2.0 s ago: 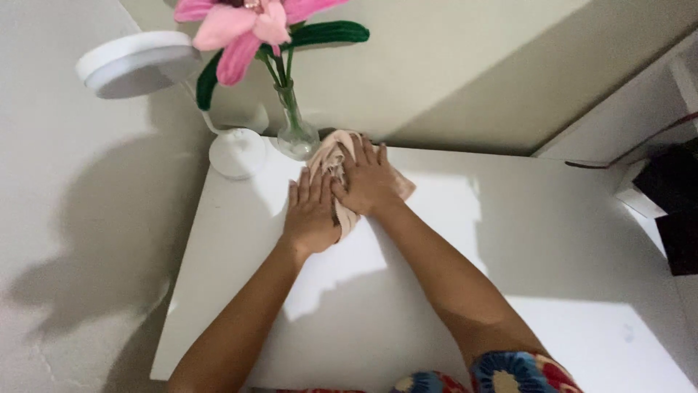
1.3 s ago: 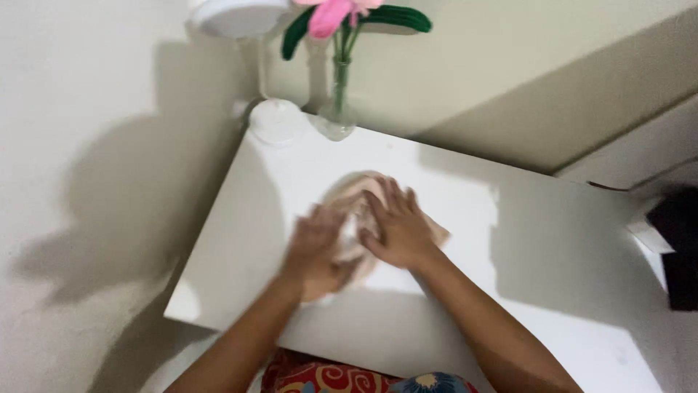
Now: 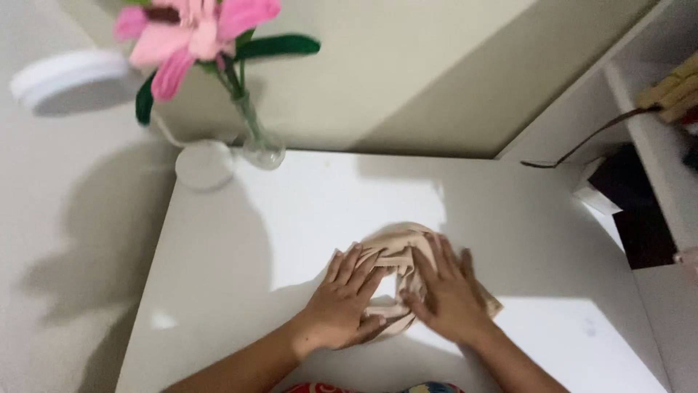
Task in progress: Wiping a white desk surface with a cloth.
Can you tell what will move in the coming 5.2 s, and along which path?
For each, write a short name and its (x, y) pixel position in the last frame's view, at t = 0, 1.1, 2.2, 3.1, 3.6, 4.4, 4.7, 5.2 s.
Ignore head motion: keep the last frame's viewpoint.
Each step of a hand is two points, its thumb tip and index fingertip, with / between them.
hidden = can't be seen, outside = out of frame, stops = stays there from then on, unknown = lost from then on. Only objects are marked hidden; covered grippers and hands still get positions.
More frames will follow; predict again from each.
beige cloth: (406, 278) (460, 259) (517, 294) (518, 213) (349, 198) (321, 230) (323, 217) (286, 253)
left hand: (389, 313)/(382, 257) (426, 288)/(427, 244) (493, 314)/(503, 272) (518, 243)/(512, 200) (339, 248)/(329, 204) (329, 266)/(306, 219) (335, 252)/(310, 204) (288, 296)/(273, 243)
right hand: (401, 283)/(414, 238) (457, 257)/(471, 218) (511, 276)/(525, 260) (499, 188)/(534, 170) (336, 194)/(346, 159) (316, 226)/(320, 196) (316, 210)/(321, 188) (272, 254)/(278, 221)

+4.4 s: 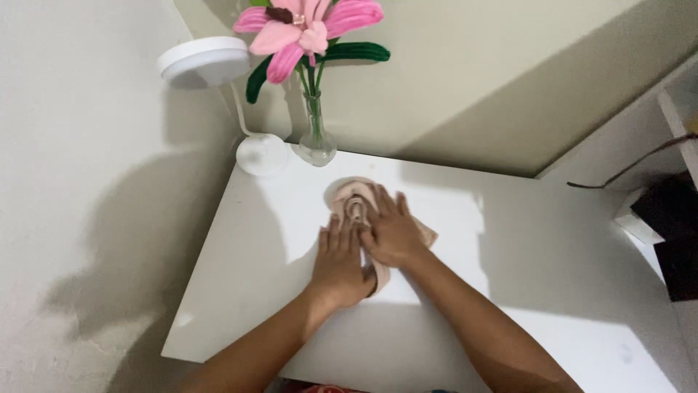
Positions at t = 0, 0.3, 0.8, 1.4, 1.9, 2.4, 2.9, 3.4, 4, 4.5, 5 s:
beige cloth: (365, 231) (368, 219) (333, 250) (322, 273) (536, 332) (442, 249) (540, 308) (616, 326) (615, 288) (432, 238) (413, 229)
left hand: (373, 266)/(353, 219) (379, 253)/(357, 206) (334, 290)/(322, 239) (343, 322)/(313, 266) (502, 368)/(513, 309) (442, 300)/(432, 243) (539, 357)/(526, 291) (596, 360)/(620, 302) (617, 316)/(630, 267) (437, 277)/(427, 224) (420, 276)/(406, 223)
right hand: (361, 227)/(365, 199) (361, 212)/(366, 192) (321, 249)/(326, 219) (313, 279)/(289, 249) (539, 318)/(546, 293) (434, 245)/(443, 223) (533, 298)/(548, 284) (605, 327)/(633, 310) (597, 277)/(630, 263) (429, 242)/(438, 210) (415, 224)/(417, 199)

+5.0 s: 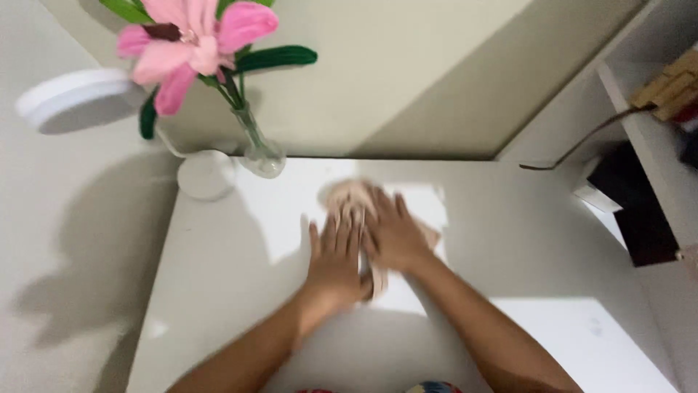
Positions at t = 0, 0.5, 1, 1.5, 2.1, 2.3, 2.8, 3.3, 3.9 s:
beige cloth: (365, 229) (329, 231) (325, 222) (321, 226) (245, 255) (199, 266) (424, 220) (374, 203) (496, 241)
left hand: (375, 275)/(358, 224) (335, 280)/(316, 228) (347, 269)/(320, 213) (332, 276)/(311, 216) (263, 304)/(225, 246) (232, 311)/(197, 266) (406, 262)/(413, 201) (389, 241)/(367, 187) (508, 290)/(497, 223)
right hand: (365, 224)/(367, 198) (320, 226)/(320, 196) (323, 220)/(319, 197) (315, 224)/(314, 197) (242, 263)/(236, 233) (199, 275)/(198, 252) (417, 211)/(431, 179) (367, 204)/(377, 174) (490, 231)/(501, 208)

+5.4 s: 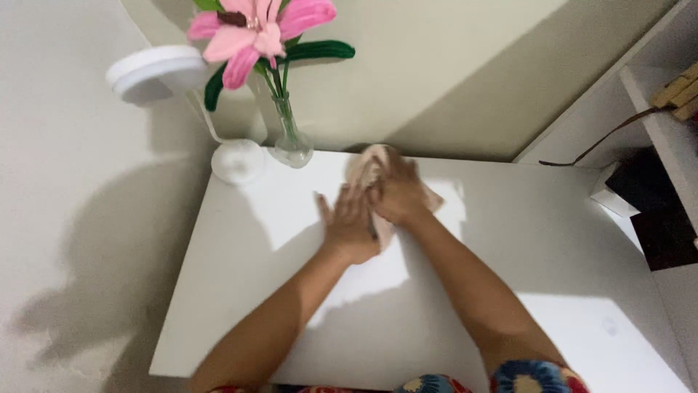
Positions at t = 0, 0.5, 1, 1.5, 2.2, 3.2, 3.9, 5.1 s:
beige cloth: (380, 196) (383, 200) (248, 254) (218, 272) (418, 277) (396, 246) (415, 268) (461, 288)
left hand: (384, 237)/(367, 187) (391, 237)/(369, 192) (261, 309)/(227, 264) (244, 332)/(213, 280) (400, 327)/(407, 270) (421, 296)/(399, 243) (427, 325)/(417, 264) (471, 358)/(459, 292)
right hand: (372, 190)/(377, 168) (374, 193)/(379, 172) (244, 257)/(240, 222) (213, 270)/(190, 230) (416, 261)/(415, 225) (373, 239)/(375, 205) (401, 257)/(395, 229) (446, 276)/(447, 235)

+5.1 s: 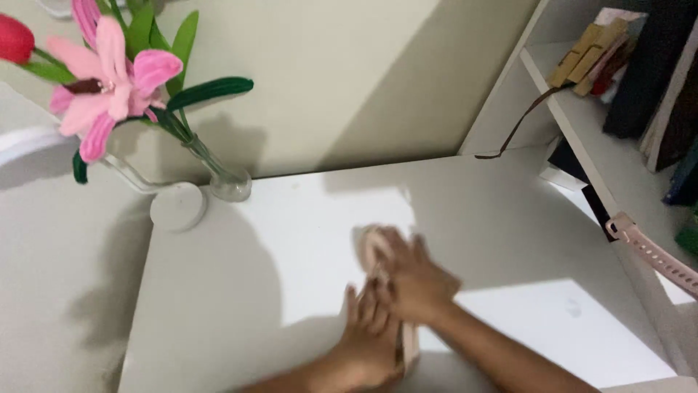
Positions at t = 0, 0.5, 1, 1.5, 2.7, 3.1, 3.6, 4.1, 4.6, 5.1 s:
beige cloth: (395, 289) (374, 294) (303, 268) (280, 232) (453, 243) (440, 257) (433, 242) (547, 232) (483, 188) (285, 262)
left hand: (411, 361)/(399, 293) (395, 346)/(380, 280) (338, 320)/(324, 273) (316, 281)/(294, 241) (449, 301)/(448, 249) (437, 316)/(440, 253) (441, 305)/(431, 249) (526, 284)/(542, 228) (468, 224)/(467, 177) (298, 319)/(280, 266)
right hand: (377, 280)/(373, 238) (348, 282)/(345, 247) (274, 276)/(279, 233) (253, 235)/(265, 196) (420, 232)/(435, 190) (410, 247)/(426, 225) (411, 233)/(426, 197) (524, 209)/(553, 196) (456, 166)/(494, 144) (261, 261)/(268, 220)

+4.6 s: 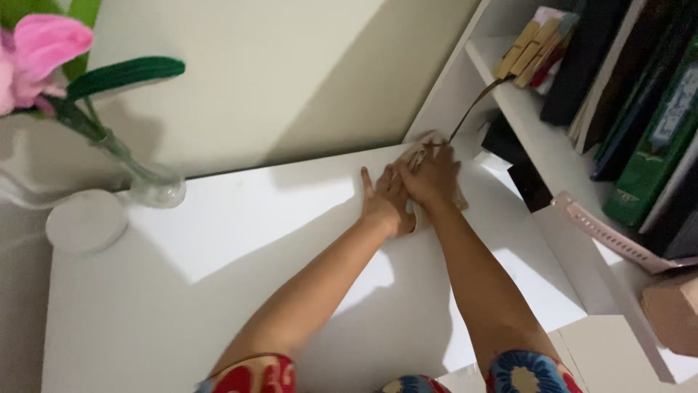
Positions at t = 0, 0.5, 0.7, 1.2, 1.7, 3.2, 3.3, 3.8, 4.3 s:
beige cloth: (423, 183) (227, 277) (273, 317) (236, 315) (204, 336) (249, 272) (259, 325) (269, 287) (272, 251)
left hand: (413, 219)/(409, 174) (248, 339)/(221, 283) (286, 392)/(274, 315) (255, 376)/(235, 319) (271, 336)/(235, 284) (250, 295)/(230, 255) (263, 362)/(244, 316) (277, 308)/(256, 263) (272, 279)/(255, 239)
right hand: (398, 163)/(430, 142) (197, 279)/(202, 231) (251, 313)/(253, 280) (211, 314)/(201, 269) (204, 340)/(192, 290) (252, 282)/(238, 237) (266, 339)/(248, 295) (276, 302)/(265, 254) (272, 262)/(273, 221)

